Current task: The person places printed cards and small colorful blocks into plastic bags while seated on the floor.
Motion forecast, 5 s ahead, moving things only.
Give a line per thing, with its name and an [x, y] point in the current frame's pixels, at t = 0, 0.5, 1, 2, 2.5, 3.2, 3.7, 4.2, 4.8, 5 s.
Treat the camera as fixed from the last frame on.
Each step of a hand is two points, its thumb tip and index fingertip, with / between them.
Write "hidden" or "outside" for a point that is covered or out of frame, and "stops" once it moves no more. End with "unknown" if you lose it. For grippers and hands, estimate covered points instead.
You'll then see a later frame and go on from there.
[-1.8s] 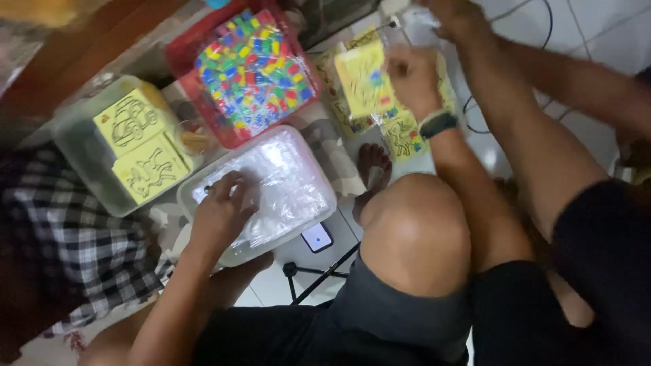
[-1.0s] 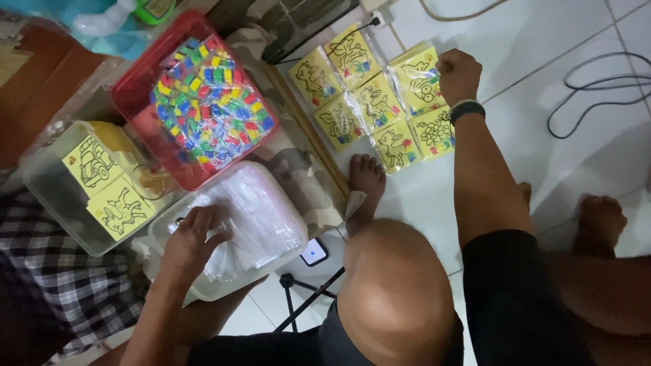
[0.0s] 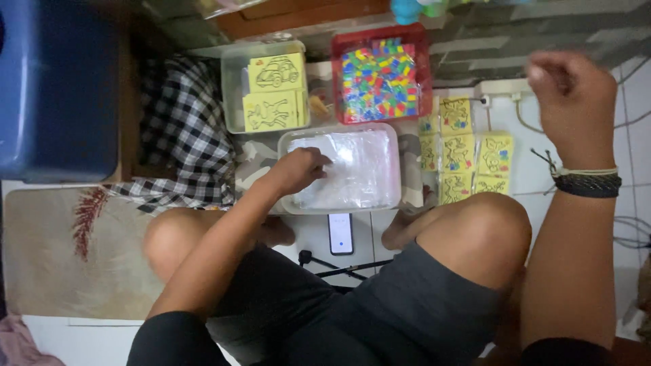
clear plastic zip bag: hidden [305, 111] [294, 78] [304, 111] [241, 39] [213, 32] [197, 27] [288, 84] [306, 117] [308, 121]
yellow card with deer drawing: [271, 111] [271, 111] [271, 111] [271, 111] [271, 111] [270, 120] [281, 89] [338, 42] [318, 61] [307, 71]
left hand: [320, 175]/[327, 164] [290, 120]/[294, 108] [289, 110]/[292, 79] [304, 120]/[308, 110] [240, 75]/[237, 65] [217, 66]/[213, 54] [204, 64]/[199, 50] [279, 102]/[279, 88] [292, 123]/[297, 107] [294, 127]/[299, 113]
right hand: [533, 77]/[538, 64] [319, 94]/[334, 69] [312, 75]/[316, 70] [303, 106]/[307, 100] [316, 94]/[310, 86] [276, 108]/[277, 86] [313, 91]/[309, 82] [374, 17]/[392, 19] [351, 37]/[366, 38] [337, 45]/[347, 43]

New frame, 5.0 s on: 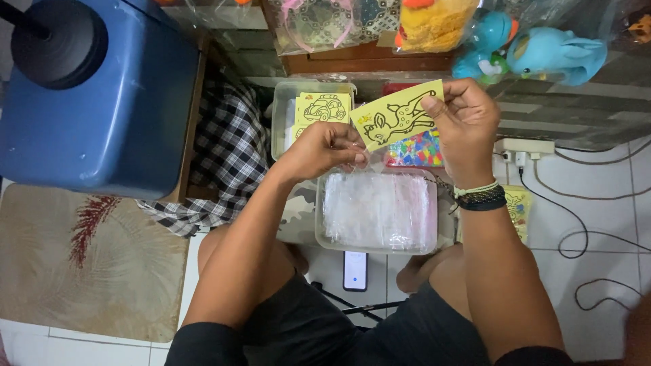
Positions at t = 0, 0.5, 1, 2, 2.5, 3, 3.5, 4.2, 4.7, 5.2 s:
clear plastic zip bag: [373, 156] [372, 155] [371, 140] [361, 149] [369, 129] [353, 116] [349, 112] [352, 114] [371, 129] [378, 133]
yellow card with deer drawing: [399, 115] [395, 123] [372, 136] [354, 155] [364, 139] [343, 128] [326, 127] [341, 128] [378, 134] [389, 140]
strip of small colorful blocks: hidden hidden hidden hidden hidden hidden [419, 125] [447, 105] [438, 88] [409, 113]
left hand: [360, 159]/[364, 146] [360, 158]/[363, 147] [364, 153]/[367, 141] [368, 145]/[372, 127] [354, 141]/[352, 137] [342, 133]/[338, 129] [336, 126]/[336, 119] [339, 132]/[339, 122] [359, 143]/[356, 137] [369, 148]/[367, 146]
right hand: [424, 95]/[433, 95] [425, 98]/[422, 90] [389, 115]/[401, 112] [382, 135]/[383, 132] [406, 121]/[407, 120] [410, 139]/[409, 123] [423, 127]/[421, 131] [460, 104]/[465, 101] [451, 90]/[470, 84] [417, 109]/[427, 102]

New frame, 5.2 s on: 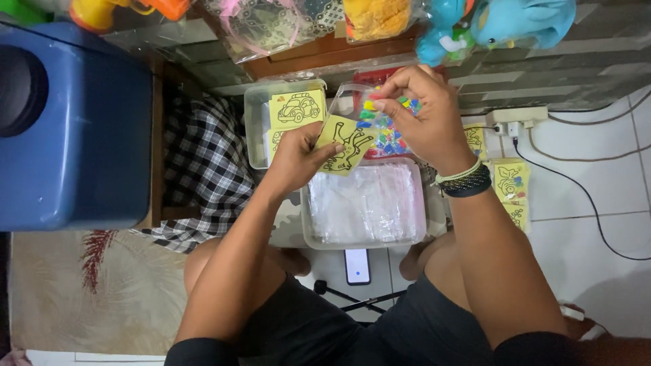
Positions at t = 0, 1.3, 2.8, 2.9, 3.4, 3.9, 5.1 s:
clear plastic zip bag: [346, 132] [305, 96] [303, 94] [303, 95] [328, 115] [358, 144] [351, 139]
yellow card with deer drawing: [343, 144] [305, 111] [304, 108] [303, 108] [326, 125] [353, 156] [347, 150]
strip of small colorful blocks: [367, 112] [310, 116] [308, 113] [307, 113] [329, 132] [354, 163] [351, 164]
thin wooden stick: hidden hidden [352, 130] [351, 129] [394, 89] [379, 118] hidden
left hand: [339, 149]/[336, 147] [305, 115]/[300, 104] [298, 113]/[296, 102] [297, 114]/[295, 101] [319, 130]/[320, 118] [348, 158]/[342, 159] [351, 157]/[347, 140]
right hand: [376, 106]/[383, 98] [358, 150]/[346, 154] [352, 129]/[350, 127] [354, 125]/[353, 124] [419, 82]/[425, 81] [393, 112]/[395, 114] [367, 136]/[370, 133]

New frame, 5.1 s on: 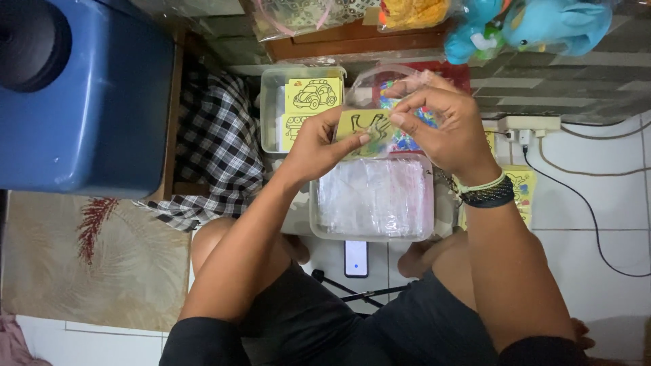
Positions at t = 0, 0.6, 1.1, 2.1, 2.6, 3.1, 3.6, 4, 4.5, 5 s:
clear plastic zip bag: [370, 122] [356, 124] [356, 117] [343, 106] [342, 119] [344, 124] [357, 124] [372, 122] [541, 118] [570, 140]
yellow card with deer drawing: [365, 133] [351, 135] [352, 134] [341, 121] [341, 125] [343, 124] [357, 124] [372, 122] [541, 118] [570, 140]
strip of small colorful blocks: [368, 148] [353, 148] [354, 147] [339, 138] [340, 141] [342, 139] [361, 145] [384, 144] [567, 142] [579, 158]
left hand: [367, 141]/[365, 125] [351, 119]/[354, 116] [341, 106]/[343, 89] [339, 109]/[340, 89] [339, 110]/[344, 97] [339, 109]/[338, 105] [342, 117]/[336, 116] [347, 122]/[342, 119] [370, 171]/[372, 165] [344, 195]/[349, 169]
right hand: [389, 119]/[392, 116] [381, 122]/[401, 65] [386, 102]/[387, 120] [384, 112]/[389, 67] [380, 110]/[383, 95] [381, 110]/[385, 105] [393, 101]/[396, 95] [396, 117]/[401, 111] [524, 120]/[532, 113] [557, 141]/[561, 143]

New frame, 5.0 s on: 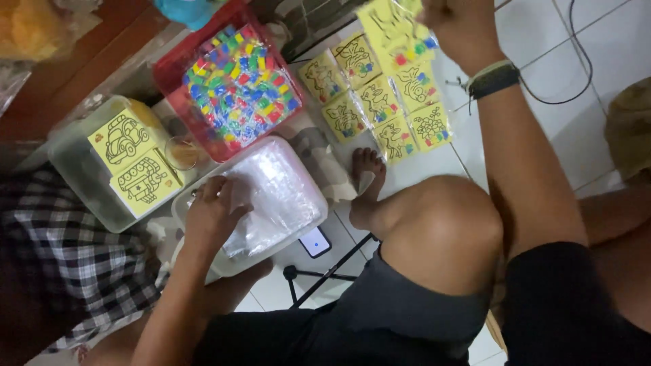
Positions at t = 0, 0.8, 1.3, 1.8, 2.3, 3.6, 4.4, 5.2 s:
clear plastic zip bag: [399, 30] [362, 48] [361, 59] stops
yellow card with deer drawing: [399, 30] [362, 48] [361, 59] stops
strip of small colorful blocks: [415, 51] [372, 64] [367, 59] [367, 59] hidden hidden hidden hidden
clear plastic zip bag: hidden hidden hidden [247, 192] [155, 194] [99, 184] [125, 190] [124, 188]
left hand: [245, 210]/[233, 182] [241, 214]/[233, 187] [247, 209]/[240, 196] [242, 199]/[245, 194] [158, 201]/[149, 178] [122, 212]/[106, 186] [138, 200]/[133, 189] [137, 204]/[124, 179]
right hand: [421, 15]/[426, 14] [372, 47]/[371, 47] [375, 39]/[377, 38] outside [187, 256]/[137, 185] [106, 170]/[117, 171] [113, 195]/[123, 189] [136, 204]/[131, 187]

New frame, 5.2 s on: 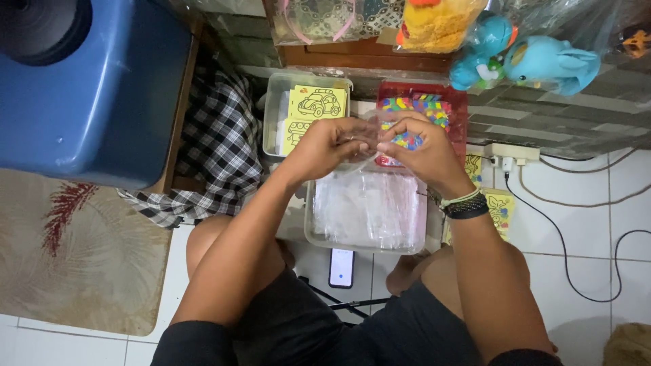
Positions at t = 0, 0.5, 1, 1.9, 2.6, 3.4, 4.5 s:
clear plastic zip bag: [374, 137] [321, 76] [313, 73] [337, 83] [376, 145] [370, 145] [370, 153]
yellow card with tank drawing: [297, 135] [297, 135] [314, 137] [430, 71] [430, 72] [407, 79] [398, 94]
left hand: [367, 151]/[376, 132] [310, 103]/[313, 87] [299, 101]/[302, 82] [327, 106]/[327, 90] [366, 151]/[373, 140] [367, 150]/[378, 134] [369, 157]/[377, 149]
right hand: [376, 151]/[380, 141] [357, 138]/[352, 129] [324, 145]/[319, 107] [436, 100]/[455, 92] [419, 110]/[477, 56] [410, 115]/[457, 58] [405, 123]/[439, 60]

